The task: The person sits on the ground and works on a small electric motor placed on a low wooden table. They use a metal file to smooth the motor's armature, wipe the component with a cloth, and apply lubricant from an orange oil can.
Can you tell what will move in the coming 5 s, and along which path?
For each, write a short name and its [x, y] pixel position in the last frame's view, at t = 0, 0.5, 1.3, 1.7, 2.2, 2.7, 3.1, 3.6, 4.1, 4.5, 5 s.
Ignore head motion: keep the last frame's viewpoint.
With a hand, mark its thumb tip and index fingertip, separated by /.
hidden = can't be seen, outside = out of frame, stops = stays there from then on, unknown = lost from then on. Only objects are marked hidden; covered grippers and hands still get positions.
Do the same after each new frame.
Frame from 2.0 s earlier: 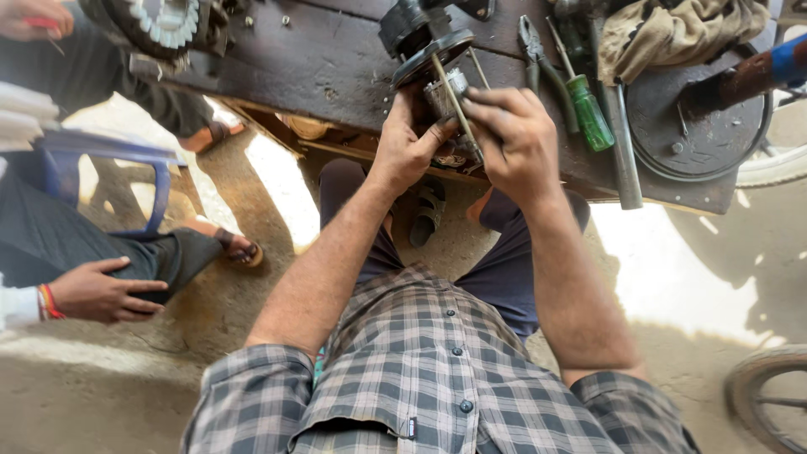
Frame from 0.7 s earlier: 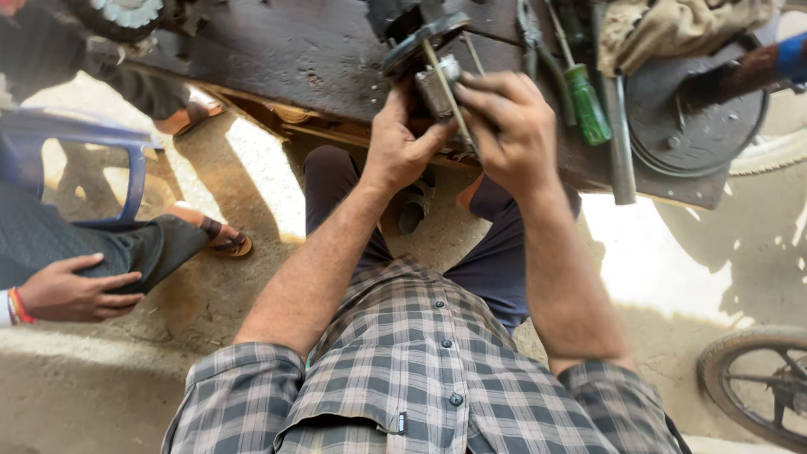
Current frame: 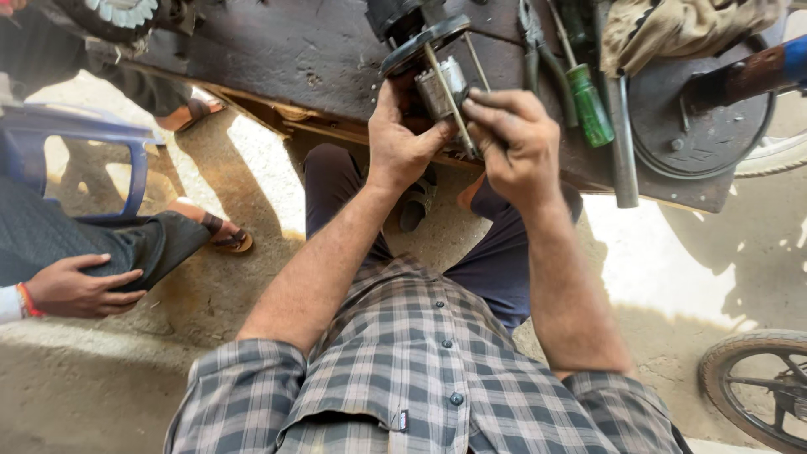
right hand: [461, 105]/[454, 84] [459, 105]/[453, 86] [461, 97]/[453, 77] [459, 88]/[452, 66] [463, 106]/[456, 87] [467, 118]/[459, 100] [466, 113]/[458, 96] [464, 101]/[453, 88] [461, 95]/[451, 79] [468, 94]/[455, 77] [466, 101]/[454, 85]

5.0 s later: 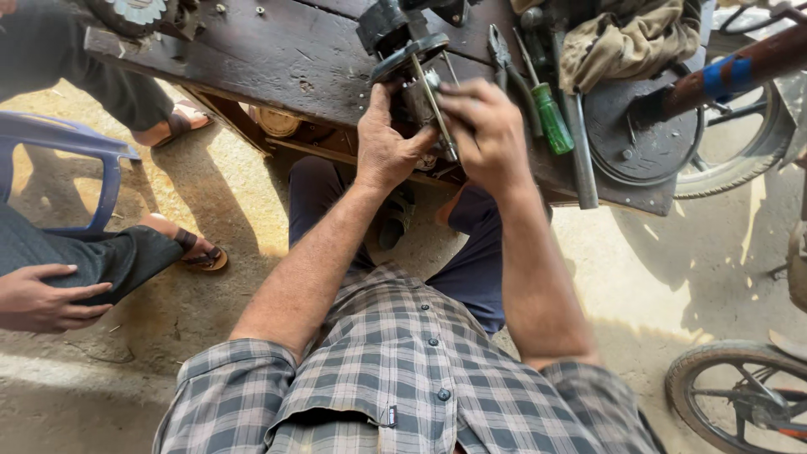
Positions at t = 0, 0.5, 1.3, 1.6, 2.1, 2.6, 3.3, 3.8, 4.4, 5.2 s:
motor rotor assembly with black housing and long bolts: [416, 78] [416, 79] [418, 74] [418, 75] [418, 74] [415, 70] [405, 59] stops
dark piece of sandpaper: hidden [450, 120] [459, 97] [458, 89] [466, 109] [503, 110] [494, 121] [460, 160] [444, 212] [440, 191]
left hand: [442, 120]/[408, 77] [435, 126]/[396, 69] [444, 123]/[404, 70] [443, 121]/[406, 71] [436, 115]/[403, 70] [428, 116]/[402, 68] [431, 155]/[411, 113] [448, 167]/[432, 103] [424, 191]/[440, 193] [419, 206]/[423, 178]
right hand: [445, 109]/[435, 94] [449, 125]/[442, 109] [461, 92]/[455, 80] [455, 86]/[449, 76] [458, 102]/[451, 89] [511, 103]/[500, 94] [503, 119]/[503, 109] [488, 148]/[497, 124] [444, 218]/[445, 197] [447, 209]/[451, 180]

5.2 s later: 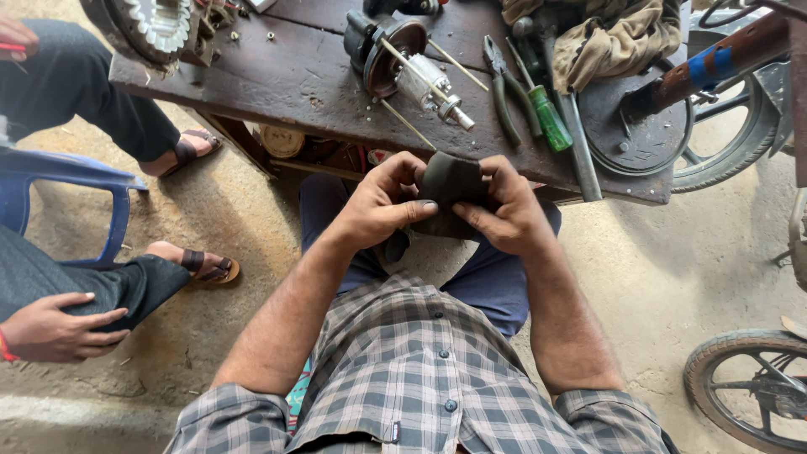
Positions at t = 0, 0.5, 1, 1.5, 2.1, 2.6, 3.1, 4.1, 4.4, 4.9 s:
motor rotor assembly with black housing and long bolts: [409, 71] [409, 71] [406, 51] [415, 70] [413, 66] [415, 68] [416, 67] [413, 66] [410, 66] [405, 67]
dark piece of sandpaper: [450, 192] [436, 210] [429, 79] [432, 88] [424, 87] [423, 94] [424, 95] [428, 98] [431, 84] [425, 92]
left hand: [432, 207]/[433, 180] [423, 190]/[434, 175] [400, 79]/[422, 26] [405, 94]/[411, 64] [410, 99]/[419, 55] [415, 87]/[418, 59] [412, 90]/[416, 65] [406, 90]/[412, 66] [397, 95]/[405, 63] [392, 92]/[400, 64]
right hand: [458, 209]/[460, 181] [434, 213]/[435, 184] [426, 87]/[436, 40] [422, 84]/[433, 58] [427, 76]/[432, 63] [428, 89]/[440, 61] [425, 95]/[432, 56] [430, 100]/[435, 60] [425, 91]/[432, 68] [424, 98]/[429, 65]

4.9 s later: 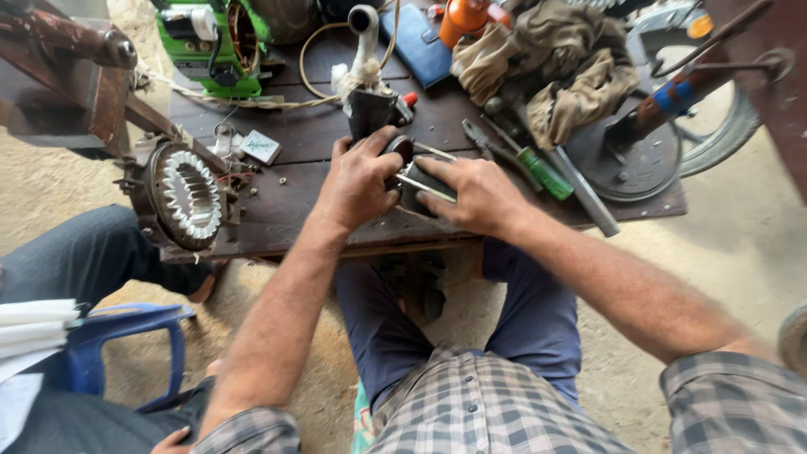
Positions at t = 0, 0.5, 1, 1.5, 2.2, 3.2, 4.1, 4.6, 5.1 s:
dark piece of sandpaper: [425, 189] [421, 195] [424, 195] [427, 183] [439, 184] [453, 188] [452, 189] [441, 186] [482, 212]
left hand: [395, 193]/[396, 170] [398, 197]/[393, 171] [400, 198]/[398, 169] [406, 190]/[405, 166] [413, 188]/[412, 160] [408, 191]/[407, 167] [406, 190]/[397, 163] [406, 196]/[399, 168] [403, 197]/[398, 170]
right hand: [426, 196]/[422, 165] [427, 206]/[422, 168] [421, 205]/[417, 165] [430, 196]/[427, 159] [436, 175]/[429, 158] [434, 172]/[427, 162] [435, 168]/[433, 163] [426, 178]/[421, 159] [480, 221]/[477, 190]

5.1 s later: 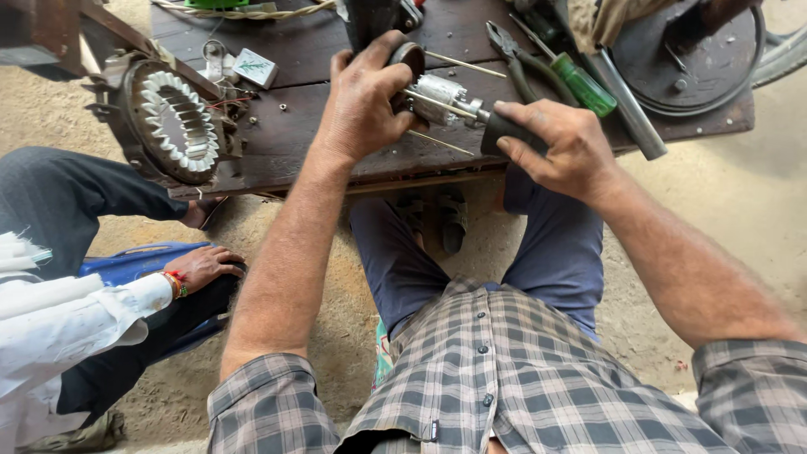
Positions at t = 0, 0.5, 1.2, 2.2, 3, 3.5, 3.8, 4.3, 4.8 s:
motor rotor assembly with black housing and long bolts: [416, 88] [414, 84] [410, 86] [428, 87] [430, 89] stops
dark piece of sandpaper: [507, 134] [493, 133] [492, 129] [489, 133] [490, 120] [491, 118] [492, 119] [495, 132] [488, 129]
left hand: [418, 122]/[410, 88] [418, 121]/[407, 86] [415, 117]/[401, 80] [440, 130]/[464, 61] [434, 101]/[449, 73] [438, 106]/[446, 72] [438, 108]/[447, 75] [437, 114]/[447, 82] [437, 115]/[456, 79]
right hand: [504, 145]/[503, 107] [492, 125]/[488, 112] [488, 118]/[486, 100] [479, 112]/[486, 113] [493, 114]/[501, 107] [489, 117]/[499, 108] [491, 118]/[506, 109] [488, 128]/[503, 121] [492, 131]/[506, 122]

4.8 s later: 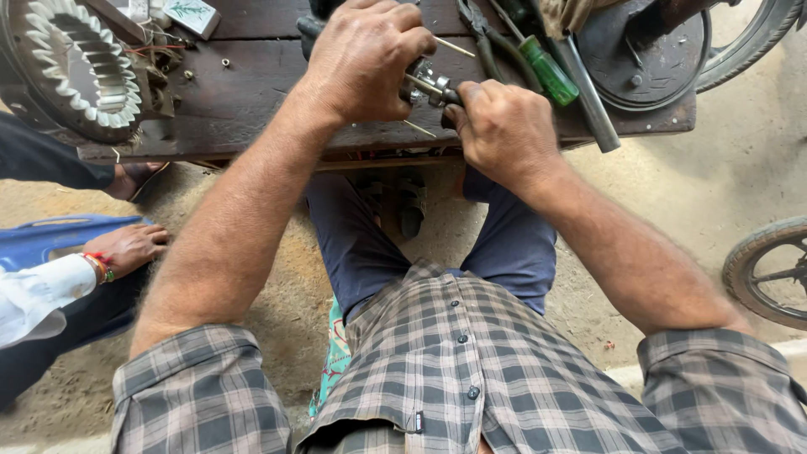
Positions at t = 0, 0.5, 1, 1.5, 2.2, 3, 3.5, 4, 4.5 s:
dark piece of sandpaper: [453, 108] [454, 109] [469, 117] [466, 118] [481, 124] [455, 128] [451, 120] [450, 116] [518, 89]
left hand: [401, 89]/[422, 51] [401, 86]/[418, 53] [401, 84]/[412, 52] [399, 96]/[416, 55] [411, 109]/[426, 49] [412, 99]/[417, 53] [406, 99]/[415, 62] [399, 100]/[418, 58] [435, 128]/[429, 41]
right hand: [457, 110]/[472, 102] [459, 113]/[478, 108] [460, 107]/[475, 102] [458, 114]/[476, 107] [476, 122]/[491, 108] [449, 100]/[453, 106] [452, 102]/[460, 99] [451, 100]/[458, 107] [502, 73]/[511, 63]

